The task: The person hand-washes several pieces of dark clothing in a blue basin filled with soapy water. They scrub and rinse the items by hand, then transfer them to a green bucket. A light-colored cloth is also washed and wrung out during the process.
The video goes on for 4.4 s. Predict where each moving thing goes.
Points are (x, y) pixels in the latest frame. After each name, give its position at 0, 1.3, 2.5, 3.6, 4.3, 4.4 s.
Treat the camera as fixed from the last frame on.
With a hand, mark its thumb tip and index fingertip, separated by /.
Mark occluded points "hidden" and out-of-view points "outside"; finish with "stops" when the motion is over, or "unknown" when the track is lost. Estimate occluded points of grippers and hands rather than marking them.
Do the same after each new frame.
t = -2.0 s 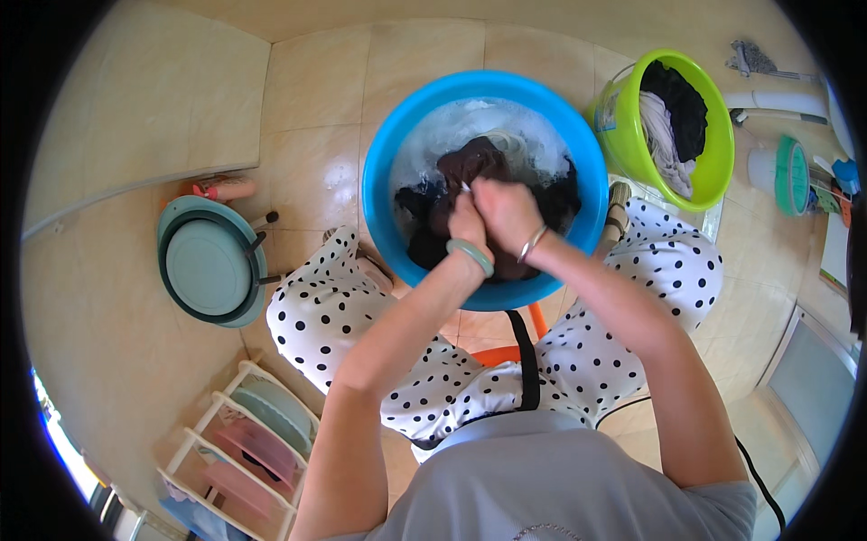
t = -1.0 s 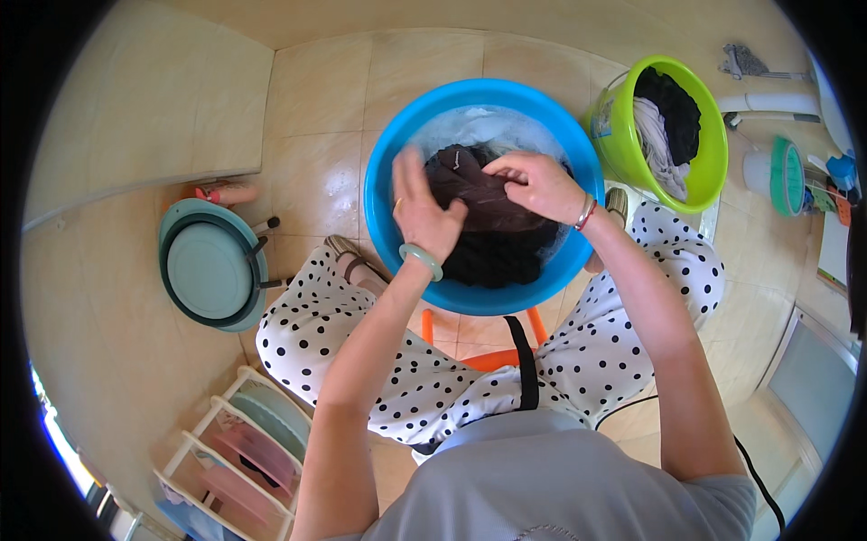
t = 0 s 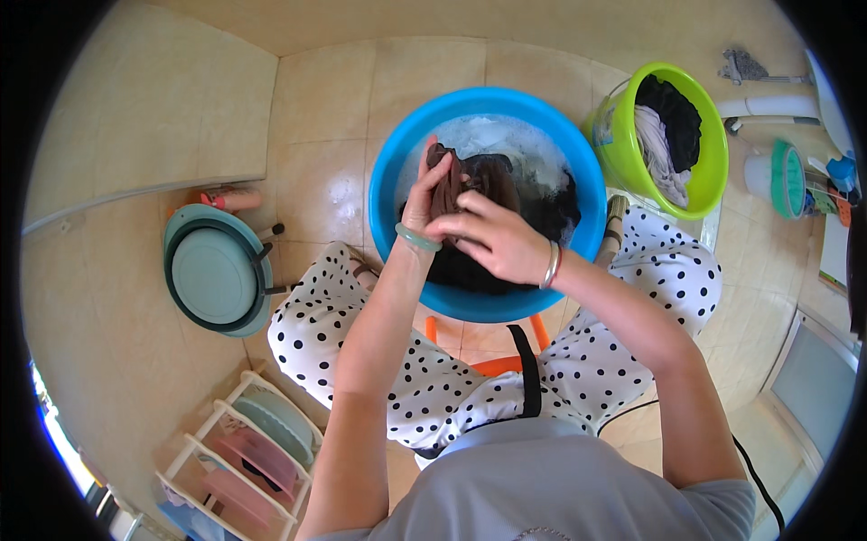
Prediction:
dark brown garment: (467, 189) (492, 210) (484, 208) (459, 207) (494, 195) (502, 214)
left hand: (447, 156)/(442, 139) (485, 211)/(500, 215) (437, 191)/(431, 179) (436, 151)/(453, 148) (462, 181)/(466, 195) (482, 190)/(488, 204)
right hand: (467, 245)/(440, 226) (495, 188)/(499, 200) (509, 180)/(497, 162) (465, 241)/(450, 197) (467, 215)/(475, 215) (495, 185)/(502, 191)

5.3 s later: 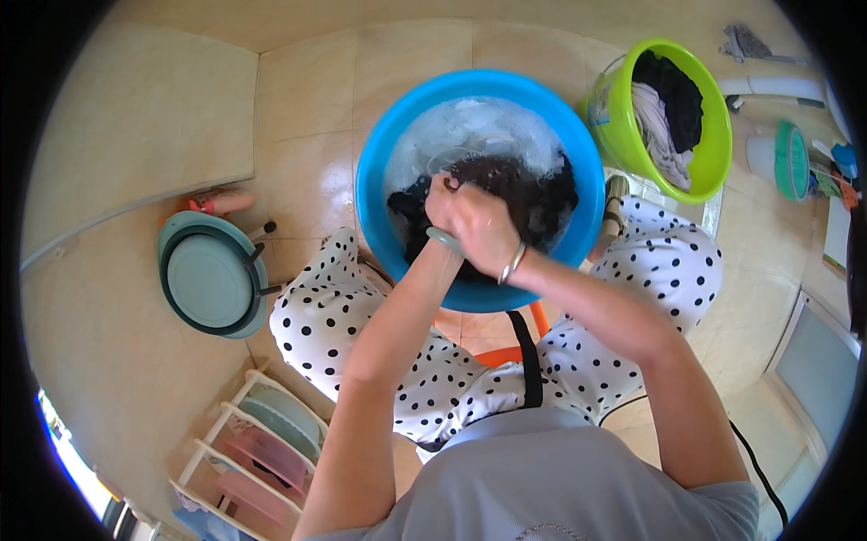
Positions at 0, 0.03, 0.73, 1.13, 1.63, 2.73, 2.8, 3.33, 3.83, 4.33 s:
dark brown garment: (493, 183) (490, 175) (494, 215) (501, 209) (462, 193) (478, 178) (475, 178) (481, 179) (467, 171) (466, 174)
left hand: (456, 170)/(465, 179) (468, 174)/(475, 185) (482, 181)/(484, 198) (469, 166)/(474, 183) (392, 159)/(385, 171) (434, 162)/(461, 149) (429, 157)/(464, 146) (419, 168)/(434, 171) (382, 144)/(408, 136) (443, 140)/(477, 149)
right hand: (448, 210)/(455, 210) (468, 192)/(475, 195) (494, 165)/(500, 178) (513, 151)/(510, 165) (508, 168)/(514, 166) (539, 127)/(558, 117) (543, 137)/(554, 140) (542, 125)/(544, 140) (522, 166)/(527, 142) (454, 234)/(457, 197)

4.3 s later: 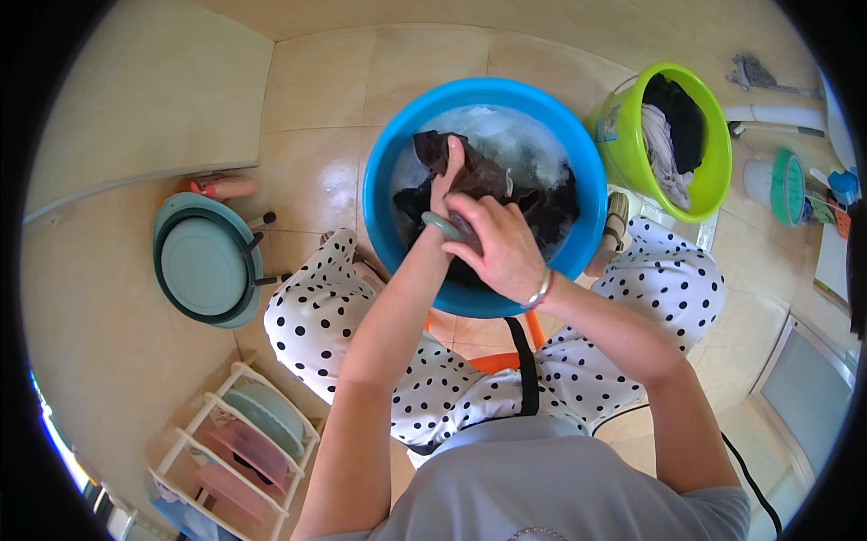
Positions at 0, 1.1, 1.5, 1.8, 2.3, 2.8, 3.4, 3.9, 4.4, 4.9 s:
dark brown garment: (474, 179) (459, 186) (455, 183) (496, 196) (472, 171) (489, 180) (481, 187) (477, 208) (483, 221) (473, 189)
left hand: (452, 143)/(484, 155) (490, 199)/(481, 208) (450, 176)/(476, 178) (457, 162)/(469, 175) (445, 180)/(441, 184) (478, 198)/(485, 191) (427, 160)/(382, 152) (467, 186)/(463, 180) (462, 177)/(458, 167) (441, 151)/(434, 139)
right hand: (459, 237)/(465, 200) (480, 189)/(490, 196) (447, 217)/(457, 218) (557, 128)/(564, 148) (486, 221)/(493, 208) (501, 201)/(503, 188) (541, 163)/(553, 148) (483, 195)/(490, 187) (491, 190)/(490, 182) (494, 162)/(515, 166)

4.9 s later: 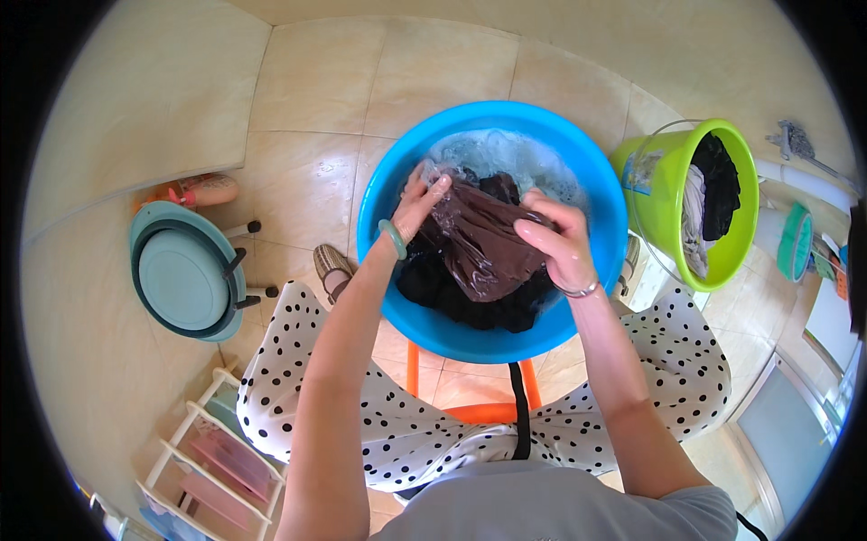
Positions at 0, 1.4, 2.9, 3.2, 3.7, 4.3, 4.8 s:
dark brown garment: (484, 241) (476, 251) (471, 251) (481, 243) (487, 254) (489, 274) (519, 268)
left hand: (448, 183)/(441, 165) (456, 214)/(453, 211) (477, 211)/(470, 204) (474, 207)/(465, 197) (478, 267)/(500, 241) (447, 243)/(448, 226) (459, 224)/(450, 210)
right hand: (517, 229)/(540, 234) (508, 233)/(508, 229) (495, 228)/(501, 221) (500, 230)/(504, 225) (520, 312)/(513, 310) (537, 356)/(531, 357) (578, 277)/(584, 236)

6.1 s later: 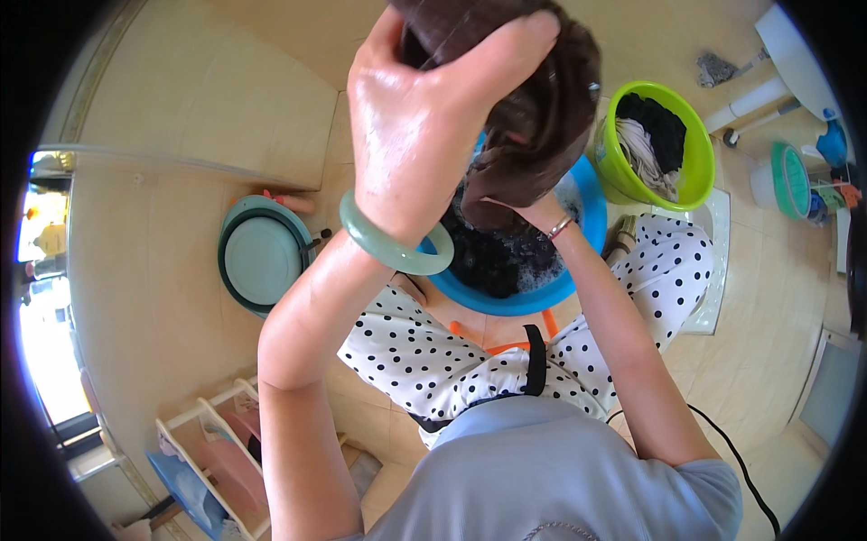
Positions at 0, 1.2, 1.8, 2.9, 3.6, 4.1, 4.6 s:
dark brown garment: (528, 108) (480, 206) (493, 206) (506, 192) (514, 217) stops
left hand: (519, 39)/(499, 13) (511, 193)/(532, 186) (500, 219)/(519, 213) (547, 241)/(534, 240) (495, 198)/(503, 198) (518, 211)/(521, 206) (518, 216)/(503, 199)
right hand: (485, 197)/(507, 143) (521, 235)/(519, 210) (520, 189)/(479, 183) (515, 201)/(532, 190) (551, 189)/(535, 204) (521, 154)/(510, 155) (511, 172)/(517, 158)

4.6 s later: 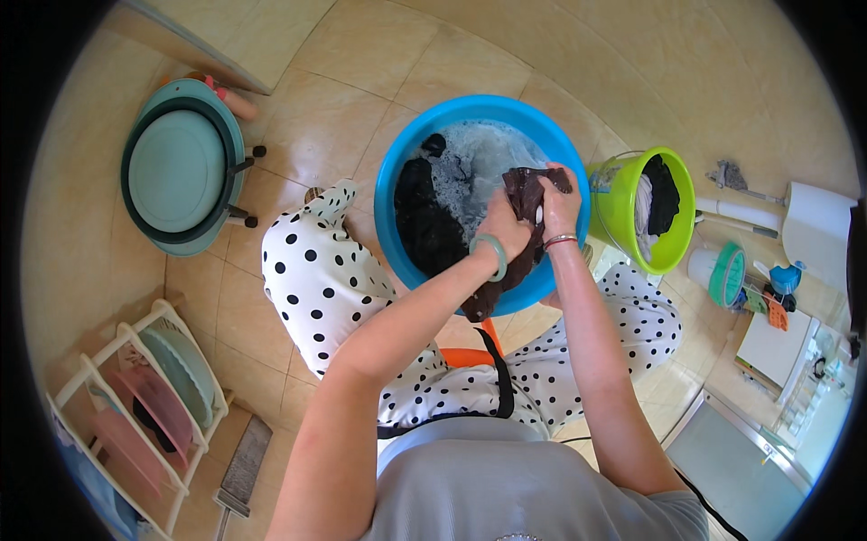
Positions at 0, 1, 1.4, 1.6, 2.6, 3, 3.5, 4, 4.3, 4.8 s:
dark brown garment: (526, 223) (531, 223) (542, 209) (540, 193) (608, 192) (616, 268) (595, 290) (568, 291) (561, 282) (565, 177)
left hand: (527, 224)/(512, 196) (537, 177)/(538, 201) (535, 177)/(524, 171) (489, 164)/(495, 188) (584, 243)/(600, 201) (574, 286)/(594, 271) (553, 298)/(573, 294) (534, 294)/(548, 294) (526, 282)/(545, 279) (563, 188)/(570, 165)
right hand: (539, 175)/(551, 164) (568, 183)/(550, 145) (555, 185)/(565, 172) (554, 199)/(566, 191) (574, 196)/(552, 181) (544, 192)/(538, 207) (530, 192)/(532, 218) (518, 196)/(521, 223) (520, 183)/(517, 211) (612, 164)/(575, 147)

